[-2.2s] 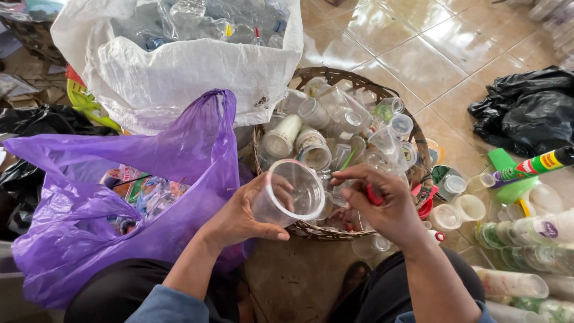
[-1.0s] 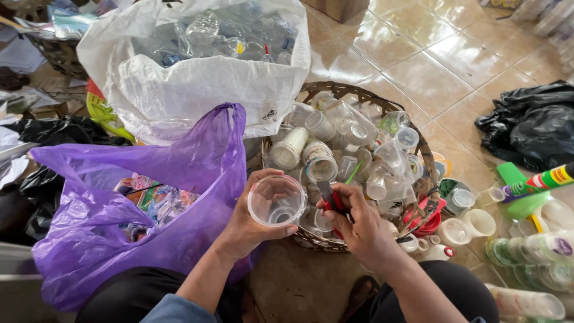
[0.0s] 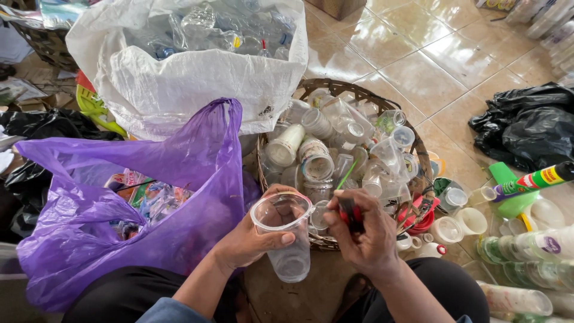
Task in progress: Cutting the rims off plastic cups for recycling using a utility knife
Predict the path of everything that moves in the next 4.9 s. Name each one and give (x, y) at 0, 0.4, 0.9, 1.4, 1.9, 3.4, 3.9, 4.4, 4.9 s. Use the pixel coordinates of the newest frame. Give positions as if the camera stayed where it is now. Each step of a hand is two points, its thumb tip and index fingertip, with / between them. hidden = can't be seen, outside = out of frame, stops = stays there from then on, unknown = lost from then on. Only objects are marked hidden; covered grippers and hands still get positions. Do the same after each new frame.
red utility knife: (351, 214) (350, 226) (346, 231) (353, 213) (346, 216) (319, 216) (324, 212) (335, 209) (328, 223)
tall clear plastic cup: (285, 233) (286, 237) (284, 242) (290, 228) (294, 233) (266, 206) stops
left hand: (291, 241)/(299, 197) (295, 249)/(301, 202) (293, 256)/(303, 213) (302, 258)/(302, 198) (309, 242)/(307, 203) (289, 209)/(299, 216) (290, 211)/(299, 217) (293, 217)/(303, 224) (293, 215)/(302, 226)
right hand: (327, 216)/(341, 192) (320, 224)/(333, 195) (327, 240)/(326, 193) (326, 215)/(330, 194) (320, 215)/(325, 191) (324, 232)/(320, 206) (330, 227)/(327, 209) (333, 220)/(333, 198) (333, 236)/(335, 226)

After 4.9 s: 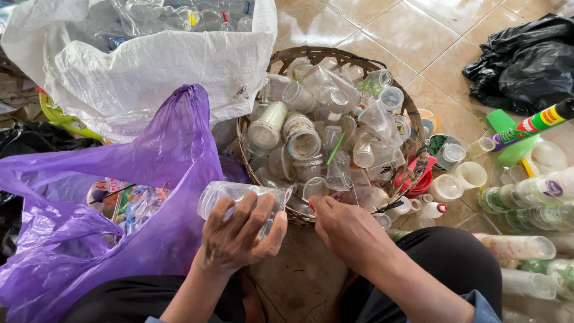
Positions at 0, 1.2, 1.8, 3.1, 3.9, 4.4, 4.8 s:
red utility knife: (311, 207) (324, 190) (312, 203) hidden (328, 192) (323, 192) (311, 216)
tall clear plastic cup: (243, 204) (242, 204) (241, 205) (239, 208) (272, 226) (273, 219) (253, 199)
left hand: (273, 205)/(280, 215) (274, 207)/(282, 216) (269, 205)/(280, 214) (269, 207)/(279, 220) (288, 212)/(273, 214) (289, 215)/(263, 194) (271, 199)/(235, 179)
right hand: (319, 219)/(319, 209) (325, 203)/(325, 177) (314, 229)/(310, 179) (321, 233)/(306, 196) (305, 219)/(325, 155) (307, 217)/(315, 161) (296, 246)/(296, 184)

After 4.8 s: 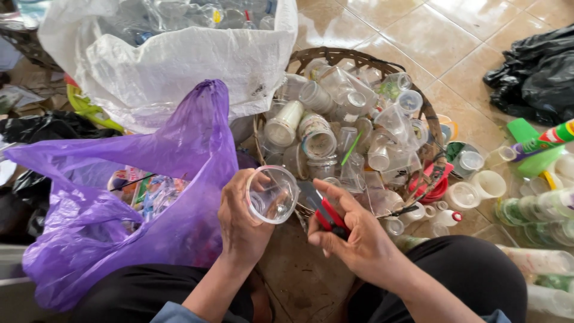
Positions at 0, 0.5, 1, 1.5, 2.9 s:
red utility knife: (326, 213) (345, 203) (350, 191) (348, 191) (265, 75)
tall clear plastic cup: (269, 194) (267, 195) (299, 221) (301, 224) (253, 178)
left hand: (286, 194)/(253, 173) (285, 195)/(251, 172) (317, 236)/(297, 190) (317, 244)/(299, 190) (258, 170)/(244, 165)
right hand: (310, 242)/(313, 181) (325, 225)/(338, 171) (328, 214)/(353, 144) (333, 214)/(346, 170) (233, 103)/(245, 49)

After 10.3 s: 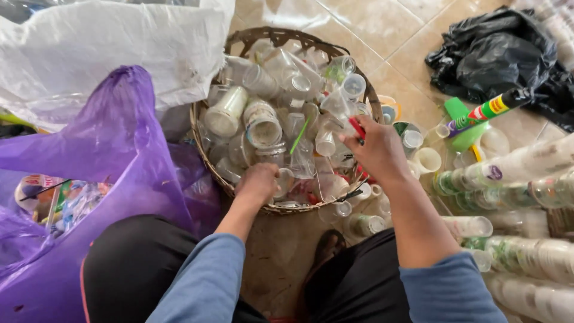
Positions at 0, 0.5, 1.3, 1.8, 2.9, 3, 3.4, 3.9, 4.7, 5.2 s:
red utility knife: (358, 127) (302, 142) (281, 113) (455, 217) (440, 196) (437, 189) (445, 188) (463, 182) (394, 140) (336, 171)
small clear plastic cup: (281, 182) (287, 161) (266, 126) (424, 209) (418, 201) (418, 197) (428, 199) (435, 183) (374, 153) hidden
left hand: (277, 188)/(277, 181) (289, 168)/(278, 152) (262, 160)/(256, 156) (264, 156)/(260, 147) (262, 163)/(258, 152) (262, 162)/(258, 152) (252, 150)/(254, 147) (223, 146)/(246, 139) (218, 146)/(246, 140) (216, 149)/(245, 140)
right hand: (345, 140)/(352, 124) (297, 165)/(302, 149) (291, 130)/(285, 121) (440, 214)/(449, 218) (434, 203)/(442, 199) (436, 199)/(442, 193) (441, 198)/(448, 194) (449, 186)/(457, 183) (384, 144)/(394, 136) (337, 192)/(349, 180)

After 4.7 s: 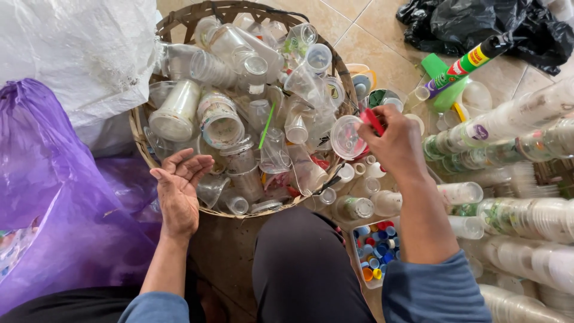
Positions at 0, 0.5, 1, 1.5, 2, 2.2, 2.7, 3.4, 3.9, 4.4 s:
red utility knife: (372, 121) (311, 163) (345, 126) (306, 127) (251, 209) (296, 162) (422, 80) hidden outside outside
plastic cup with printed film lid: (306, 171) (304, 173) (315, 152) (250, 165) (134, 188) (7, 168) (145, 206) (222, 263) (198, 227) (214, 207)
thin plastic rim strip: (297, 178) (297, 178) (292, 184) (271, 221) (238, 184) (225, 168) hidden hidden outside hidden
left hand: (149, 170)/(190, 150) (145, 175)/(188, 152) (214, 163)/(210, 152) (236, 202)/(188, 127) (132, 177)/(37, 166) (3, 144)/outside (168, 241)/(100, 130) (231, 292)/(234, 254) (224, 231)/(220, 221) (213, 194)/(211, 196)
right hand: (361, 128)/(371, 117) (315, 188)/(328, 171) (332, 155)/(347, 121) (284, 176)/(287, 126) (234, 263)/(234, 191) (266, 203)/(264, 175) (394, 88)/(391, 69) unknown

